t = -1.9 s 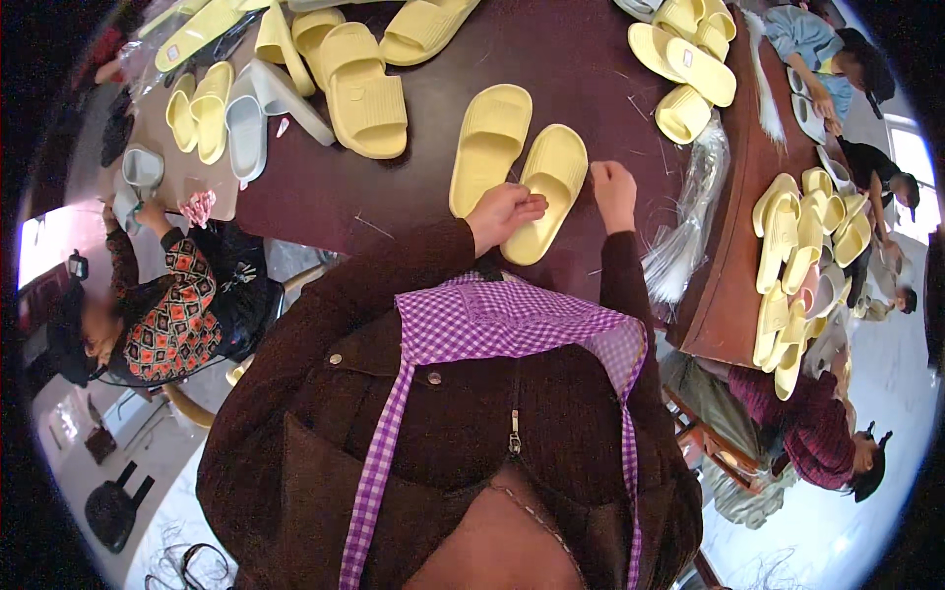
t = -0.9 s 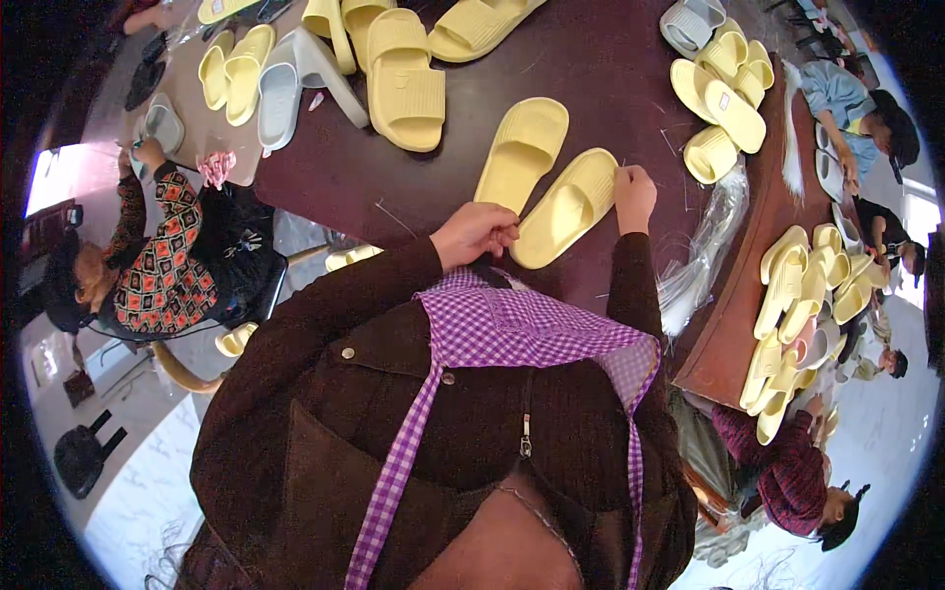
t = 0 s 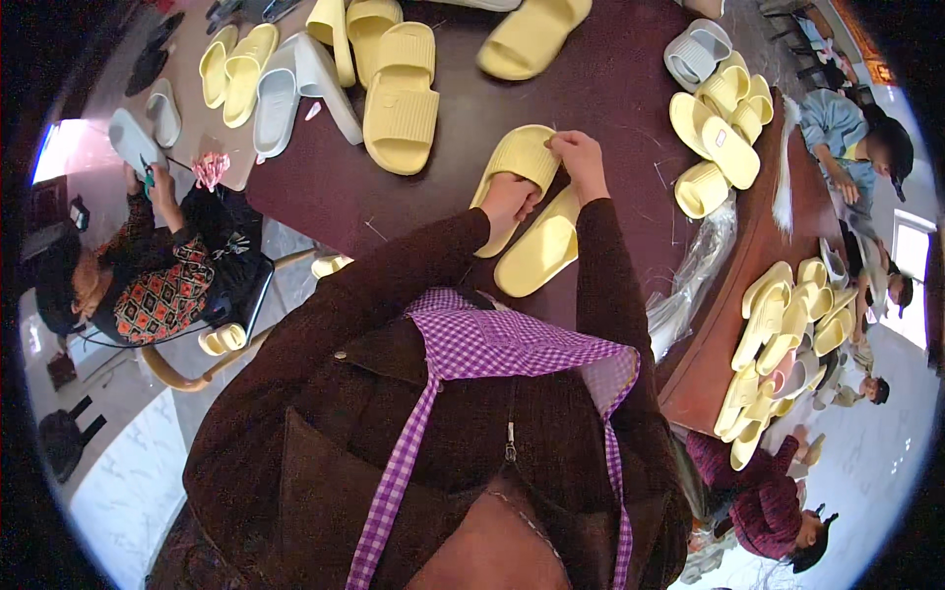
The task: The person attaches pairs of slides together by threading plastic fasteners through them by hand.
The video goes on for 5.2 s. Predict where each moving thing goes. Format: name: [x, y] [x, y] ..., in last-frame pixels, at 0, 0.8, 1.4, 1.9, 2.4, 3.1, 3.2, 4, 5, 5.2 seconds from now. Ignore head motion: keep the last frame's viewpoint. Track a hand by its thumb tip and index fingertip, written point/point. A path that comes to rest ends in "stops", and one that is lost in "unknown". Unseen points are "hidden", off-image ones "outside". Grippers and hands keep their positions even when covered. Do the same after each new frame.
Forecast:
yellow slide: [512, 180] [516, 183] [505, 218] [485, 234] [491, 238] [493, 234] [493, 233] [501, 207] hidden hidden
yellow slide: [542, 243] [542, 243] [542, 262] [538, 262] [537, 271] [533, 270] [534, 269] [554, 225] hidden hidden
yellow ribbed slide: [405, 68] [405, 68] [405, 68] [405, 68] [405, 68] [405, 68] [405, 68] [401, 69] [430, 43] [412, 63]
yellow ribbed slide: [400, 122] [400, 122] [400, 122] [400, 122] [400, 122] [400, 122] [400, 122] [406, 123] [388, 106] [370, 97]
thin plastic fastener: [554, 134] [572, 136] [573, 180] [580, 196] [569, 214] [561, 211] [560, 214] hidden hidden hidden
left hand: [536, 188]/[533, 192] [532, 197]/[535, 203] [563, 193]/[570, 191] [563, 196]/[572, 195] [560, 205]/[568, 208] [557, 205]/[561, 211] [555, 205]/[558, 211] [406, 123]/[384, 99] [352, 120]/[346, 102] [340, 98]/[331, 83]
right hand: [554, 142]/[550, 140] [567, 143]/[564, 140] [581, 182]/[576, 176] [582, 214]/[584, 203] [577, 225]/[576, 218] [573, 224]/[572, 217] [572, 224]/[572, 217] [528, 225]/[545, 222] [703, 266]/[706, 258] [565, 242]/[566, 233]

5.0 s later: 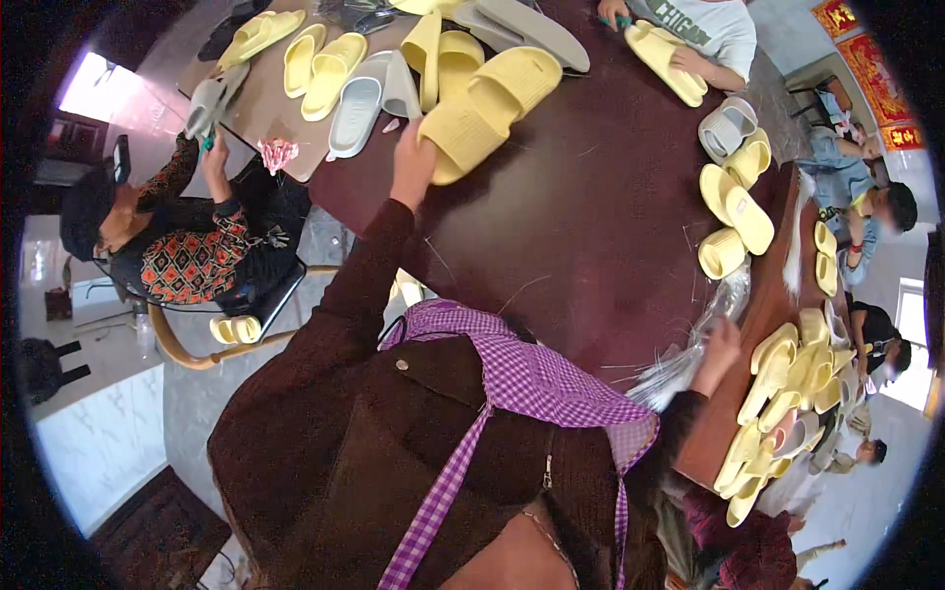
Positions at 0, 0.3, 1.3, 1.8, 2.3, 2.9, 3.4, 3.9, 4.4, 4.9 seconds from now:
yellow ribbed slide: [511, 88] [490, 103] [638, 270] [418, 47] [632, 251] [633, 250] [598, 238] [637, 224] [627, 211] [538, 173]
yellow ribbed slide: [465, 136] [449, 125] [574, 275] [379, 89] [573, 254] [550, 252] [528, 244] [574, 250] [597, 277] [577, 291]
left hand: [430, 141]/[426, 123] [421, 118]/[414, 104] [553, 251]/[557, 253] [348, 108]/[349, 106] [543, 224]/[546, 219] [526, 225]/[531, 226] [505, 224]/[507, 222] [549, 242]/[556, 242] [552, 234]/[559, 232] [504, 129]/[509, 128]
right hand: [719, 320]/[722, 314] [599, 288]/[600, 281] [605, 327]/[604, 321] [571, 320]/[570, 312] [610, 284]/[612, 276] [662, 279]/[662, 270] [691, 292]/[685, 283] [705, 411]/[700, 398] [595, 303]/[595, 287] [607, 336]/[613, 327]

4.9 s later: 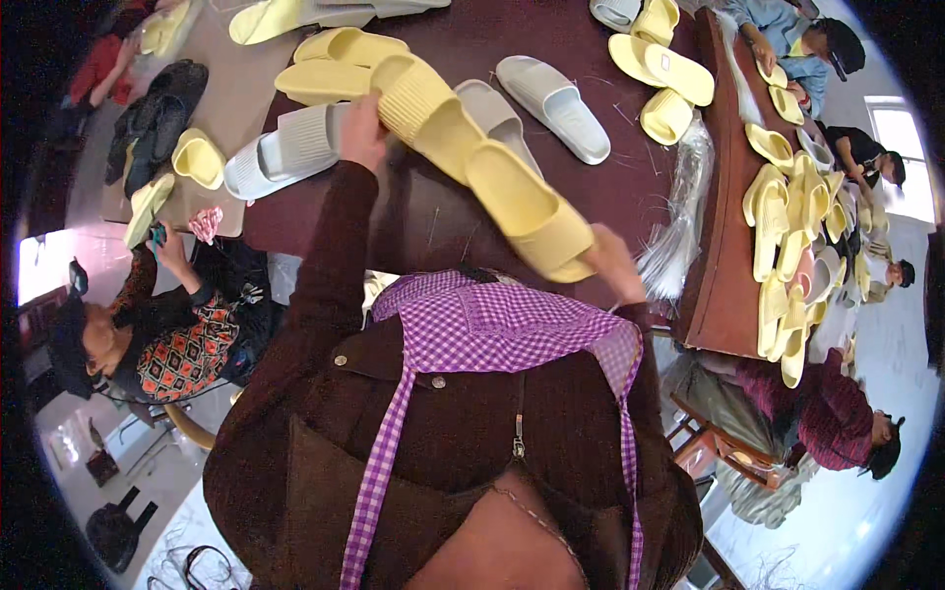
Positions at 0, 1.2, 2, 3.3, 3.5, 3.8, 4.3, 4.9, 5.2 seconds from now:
yellow ribbed slide: [428, 118] [490, 169] stops
yellow ribbed slide: [529, 211] [563, 175] stops
thin plastic fastener: hidden hidden [579, 266] [577, 254] [577, 252] [537, 267] [554, 264] [550, 260] [541, 251]
left hand: [384, 95]/[390, 92] [404, 179]/[405, 172] [529, 207]/[536, 197] [534, 237]/[539, 230] [514, 261]/[517, 254] [497, 268]/[497, 260] [523, 273]/[522, 265] [515, 260]/[512, 254] [508, 252]/[504, 245]
right hand: [578, 242]/[582, 231] [640, 291]/[637, 289] [585, 262]/[581, 273] [654, 231]/[645, 215] [599, 237]/[599, 225] [569, 246]/[571, 233] [577, 241]/[579, 233] [577, 244]/[578, 244] [578, 232]/[574, 237]

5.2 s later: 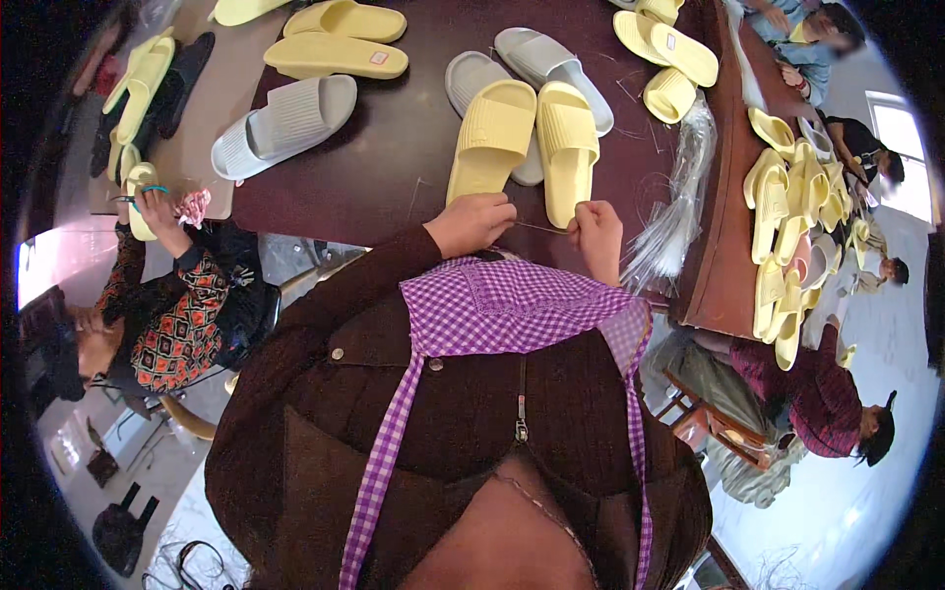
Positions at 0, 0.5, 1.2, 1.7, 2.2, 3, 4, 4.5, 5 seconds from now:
yellow ribbed slide: [490, 143] [490, 143] [487, 133] [483, 135] [482, 141] [463, 173] [472, 175] stops
yellow ribbed slide: [567, 150] [567, 150] [567, 150] [563, 149] [559, 163] [525, 183] stops
thin plastic fastener: [542, 227] [540, 208] [562, 135] [576, 89] [494, 93] [501, 97] [523, 87] [521, 94] [519, 96]
left hand: [508, 227]/[504, 220] [511, 211]/[507, 205] [511, 182]/[510, 178] [508, 175]/[513, 161] [510, 177]/[516, 160] [491, 119]/[493, 105] [514, 86]/[518, 90] [512, 92]/[512, 96] [509, 93]/[507, 98]
right hand: [579, 208]/[574, 213] [570, 186]/[565, 195] [606, 134]/[608, 135] [576, 92]/[577, 91] [500, 95]/[498, 88] [510, 99]/[510, 100] [534, 94]/[532, 84] [530, 96]/[528, 89] [530, 99]/[528, 92]

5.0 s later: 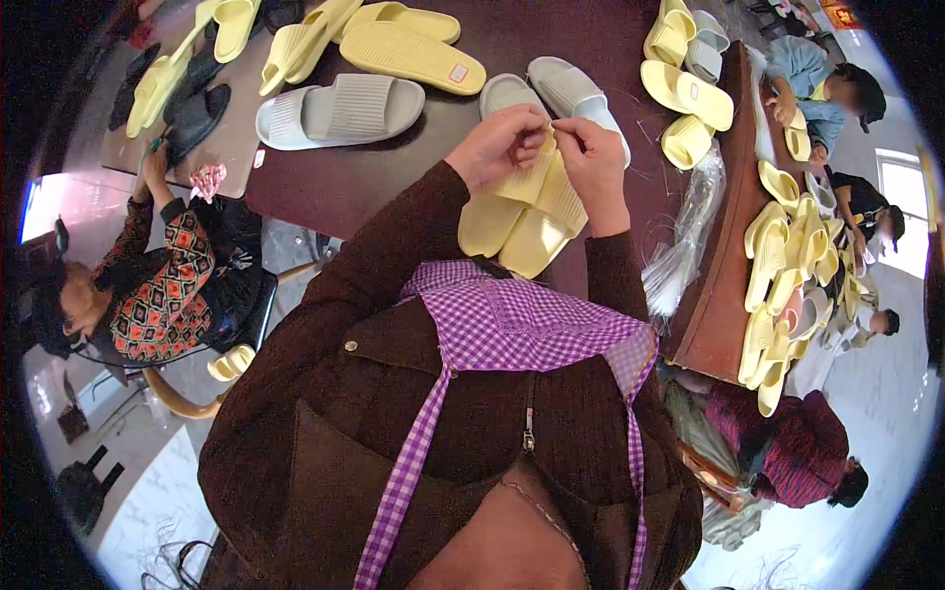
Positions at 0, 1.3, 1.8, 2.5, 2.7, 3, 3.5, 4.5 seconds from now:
yellow ribbed slide: [502, 196] [498, 197] [496, 197] [494, 201] [495, 194] [497, 149] [484, 133] [499, 120]
yellow ribbed slide: [545, 217] [543, 220] [542, 220] [539, 216] [540, 198] [539, 174] [538, 170] [582, 143]
left hand: [542, 121]/[539, 126] [535, 122]/[530, 129] [537, 122]/[537, 126] [544, 126]/[545, 129] [553, 107]/[552, 111] [538, 78]/[541, 62] [472, 151]/[467, 131] [488, 127]/[497, 122]
right hand: [561, 130]/[560, 123] [559, 132]/[554, 130] [556, 131]/[554, 126] [561, 130]/[560, 129] [585, 135]/[586, 132] [580, 166]/[588, 155] [560, 176]/[572, 149] [590, 110]/[572, 110]

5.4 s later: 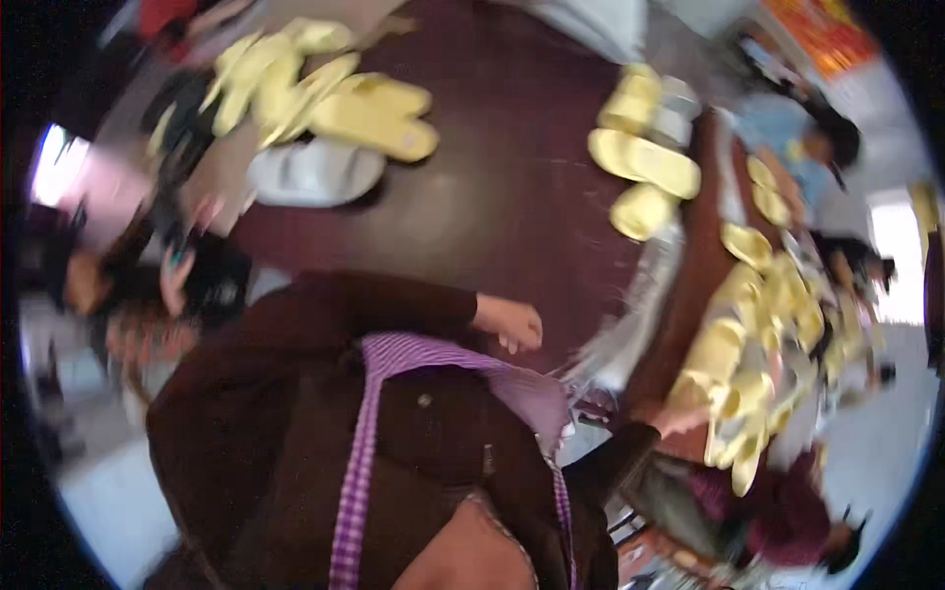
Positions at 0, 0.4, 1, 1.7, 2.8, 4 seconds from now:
yellow ribbed slide: [712, 354] [698, 353] [689, 365] stops
gray ribbed slide: [285, 176] [283, 177] [410, 220] [429, 246] [446, 237] [446, 237]
gray ribbed slide: [341, 171] [340, 170] [465, 273] [483, 305] [512, 247] [512, 247]
left hand: [537, 343]/[533, 347] [321, 194]/[323, 195] [438, 257]/[441, 246] [401, 215]/[411, 222] [363, 226]/[367, 223] [499, 291]/[504, 292]
right hand: [693, 385]/[715, 401] [686, 379]/[700, 386] [499, 298]/[501, 282] [529, 325]/[525, 313] [605, 374]/[602, 374] [506, 306]/[509, 302]

